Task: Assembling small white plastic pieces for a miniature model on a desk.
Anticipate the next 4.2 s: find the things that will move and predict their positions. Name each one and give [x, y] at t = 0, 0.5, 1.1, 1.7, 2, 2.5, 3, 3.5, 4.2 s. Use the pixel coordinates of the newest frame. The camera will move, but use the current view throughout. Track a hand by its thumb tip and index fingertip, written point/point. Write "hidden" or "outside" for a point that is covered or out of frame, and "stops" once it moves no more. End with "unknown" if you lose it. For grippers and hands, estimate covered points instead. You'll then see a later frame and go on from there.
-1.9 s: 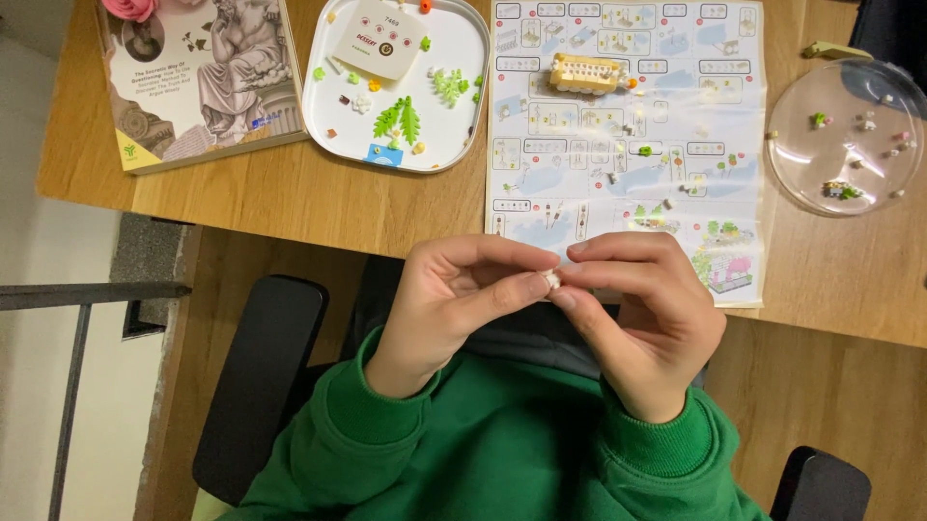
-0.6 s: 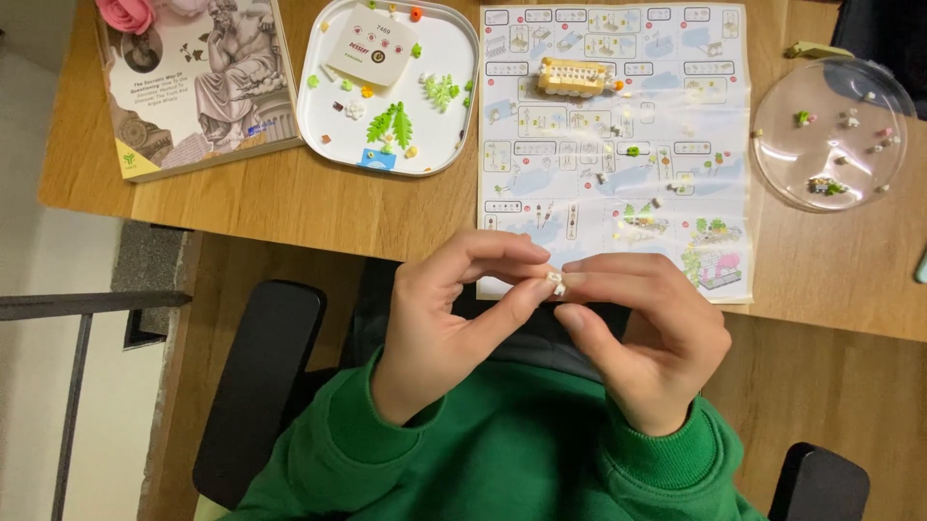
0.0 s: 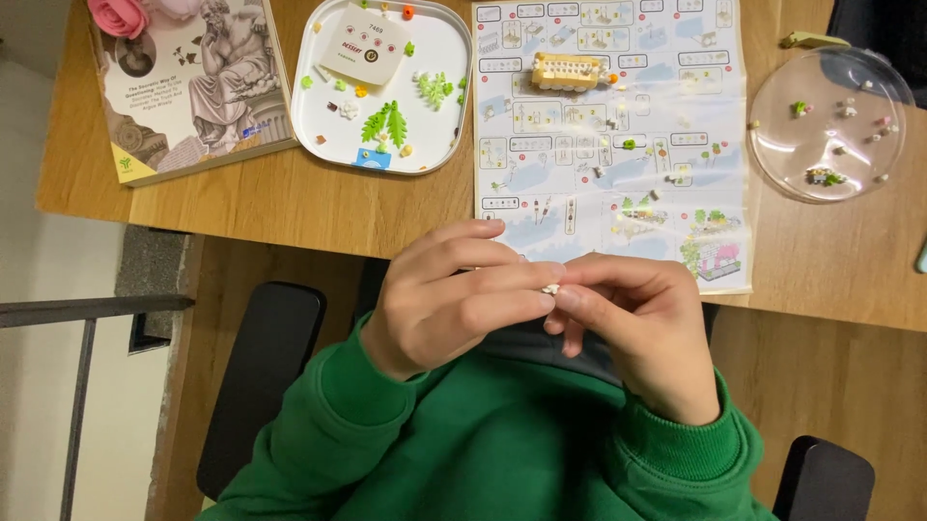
small white brick assembly: [550, 289] [548, 296] [565, 284] [575, 278] [577, 285] [565, 289] stops
left hand: [521, 296]/[542, 294] [531, 292]/[546, 285] [549, 298]/[575, 266] [551, 296]/[562, 280] [560, 293]/[564, 266] [553, 291]/[556, 276] [554, 293]/[560, 274] [552, 293]/[559, 274] [547, 297]/[554, 279]
right hand: [558, 291]/[548, 285] [549, 299]/[538, 302] [570, 285]/[555, 299] [566, 290]/[569, 285] [567, 297]/[573, 289] [558, 298]/[568, 287] [561, 303]/[565, 282] [570, 294]/[568, 280] [571, 298]/[558, 284]

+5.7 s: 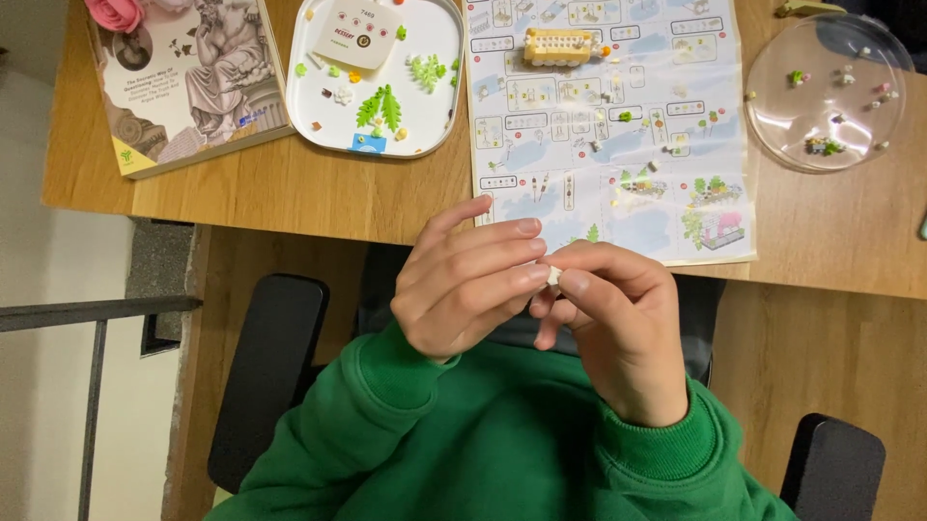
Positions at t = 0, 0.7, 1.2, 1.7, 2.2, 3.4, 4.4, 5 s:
small white brick assembly: [553, 275] [579, 254] [577, 270] [575, 273] [573, 289] [566, 273] [555, 301] [548, 326]
left hand: [532, 293]/[541, 272] [561, 262]/[563, 248] [560, 271]/[563, 259] [554, 274]/[560, 267] [553, 289]/[557, 286] [558, 279]/[556, 262] [551, 311]/[545, 298] [543, 341]/[537, 321]
right hand: [565, 279]/[542, 274] [590, 260]/[593, 242] [577, 277]/[590, 251] [578, 272]/[586, 263] [567, 289]/[581, 278] [578, 263]/[580, 261] [567, 293]/[566, 290] [558, 324]/[562, 312]

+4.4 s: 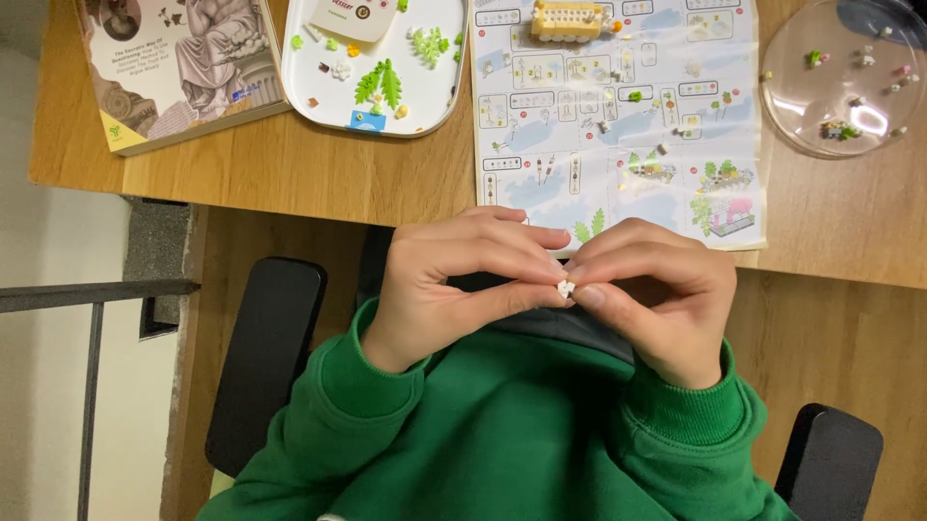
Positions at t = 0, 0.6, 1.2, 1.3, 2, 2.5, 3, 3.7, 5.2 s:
small white brick assembly: [565, 289] [557, 315] [561, 359] [558, 364] [551, 282] [556, 279] [561, 277] [554, 277] [557, 256]
left hand: [561, 300]/[555, 287] [552, 330]/[547, 311] [553, 374]/[559, 351] [551, 380]/[558, 357] [558, 292]/[549, 256] [557, 275]/[563, 272] [544, 296]/[549, 288] [537, 288]/[543, 283] [541, 255]/[552, 246]
right hand: [577, 282]/[576, 278] [566, 314]/[571, 300] [572, 358]/[566, 339] [572, 364]/[564, 340] [557, 295]/[558, 263] [568, 274]/[572, 265] [566, 272]/[571, 266] [558, 268]/[556, 261] [563, 250]/[564, 244]

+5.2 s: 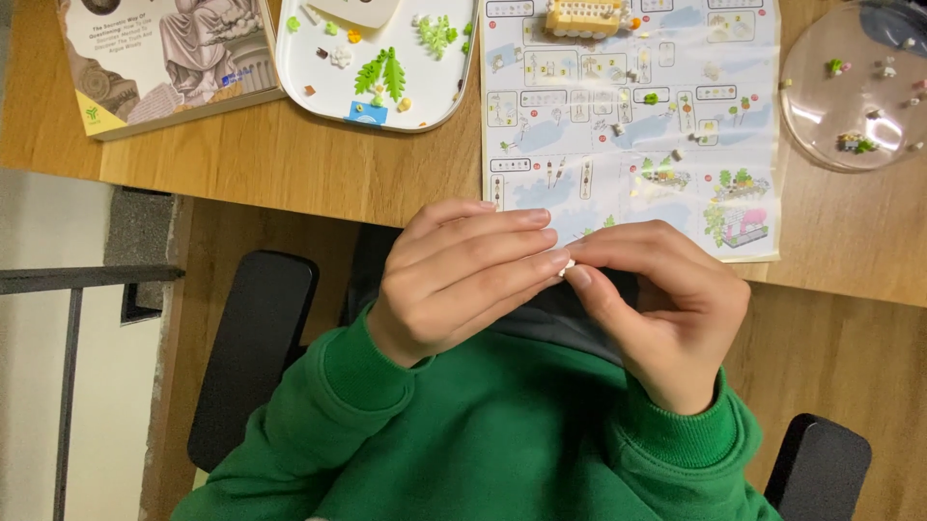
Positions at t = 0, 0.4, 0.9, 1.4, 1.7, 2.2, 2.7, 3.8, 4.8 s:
small white brick assembly: [566, 268] [569, 242] [545, 208] [543, 205] [599, 176] [647, 157] [653, 162] [646, 153] [612, 204]
left hand: [550, 266]/[563, 258] [562, 240]/[566, 229] [543, 210]/[541, 199] [539, 207]/[540, 182] [528, 186]/[516, 168] [537, 180]/[520, 168] [530, 189]/[520, 177] [514, 184]/[504, 172] [598, 205]/[615, 172]
right hand: [572, 262]/[573, 255] [589, 243]/[579, 234] [564, 203]/[569, 204] [560, 205]/[565, 203] [608, 175]/[617, 170] [649, 157]/[670, 158] [662, 157]/[674, 166] [652, 148]/[666, 161] [624, 205]/[637, 199]

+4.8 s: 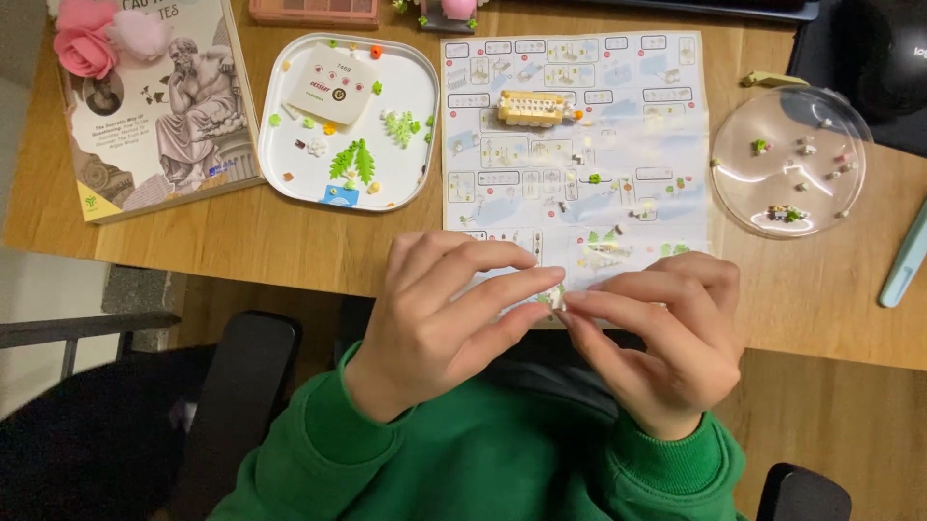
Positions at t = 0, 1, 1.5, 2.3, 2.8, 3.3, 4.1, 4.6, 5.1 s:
small white brick assembly: [556, 300] [516, 245] [514, 233] [515, 237] [506, 239] stops
tiny white plastic piece: [562, 207] [562, 207] [562, 207] [572, 223] [575, 224] [755, 227] [656, 300] [616, 342] [451, 201]
left hand: [544, 300]/[555, 273] [504, 230]/[508, 231] [493, 240]/[519, 212] [510, 234]/[511, 224] [484, 234]/[510, 218] [590, 225]/[609, 219] [646, 313]/[660, 282] [611, 333]/[611, 329] [449, 201]/[439, 201]
right hand: [569, 298]/[579, 294] [628, 255]/[633, 245] [574, 220]/[584, 209] [576, 224]/[578, 211] [577, 226]/[581, 214] [770, 223]/[770, 234] [668, 309]/[669, 299] [619, 349]/[620, 340] [864, 273]/[849, 274]

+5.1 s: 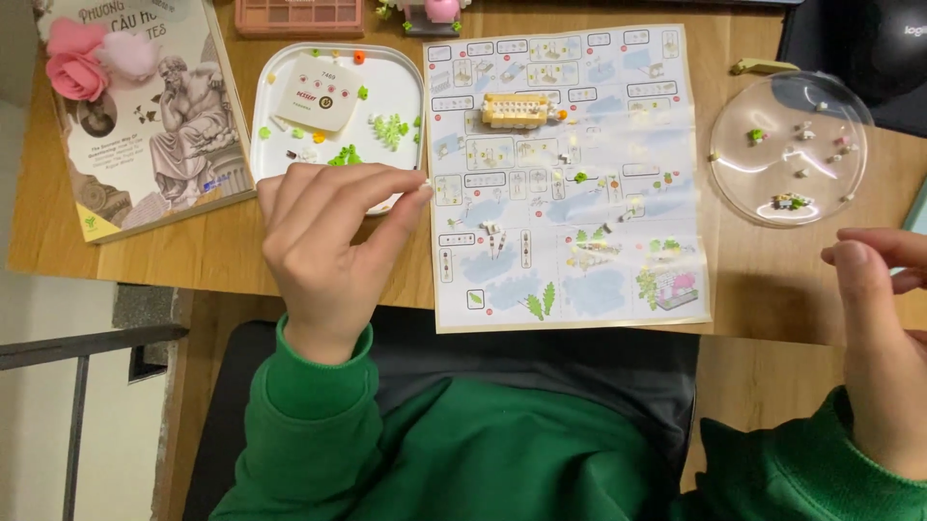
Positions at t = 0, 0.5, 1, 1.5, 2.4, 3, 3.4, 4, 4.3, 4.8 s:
tiny white plastic piece: [429, 182] [414, 186] [406, 187] [413, 190] [542, 288] [533, 289] [469, 271] [422, 247] [424, 245] [431, 245]
left hand: [427, 183]/[416, 183] [414, 186]/[403, 180] [409, 187]/[395, 181] [416, 189]/[404, 183] [529, 279]/[536, 272] [528, 282]/[526, 281] [469, 268]/[461, 273] [418, 244]/[416, 250] [418, 243]/[416, 249] [428, 244]/[424, 246]
right hand: [854, 245]/[840, 247] [783, 231]/[781, 228] [772, 243]/[767, 247] [758, 249]/[757, 254] [547, 288]/[550, 290] [547, 293]/[550, 291] [637, 216]/[631, 195] [620, 205]/[615, 188] [625, 206]/[623, 186] [627, 201]/[634, 204]

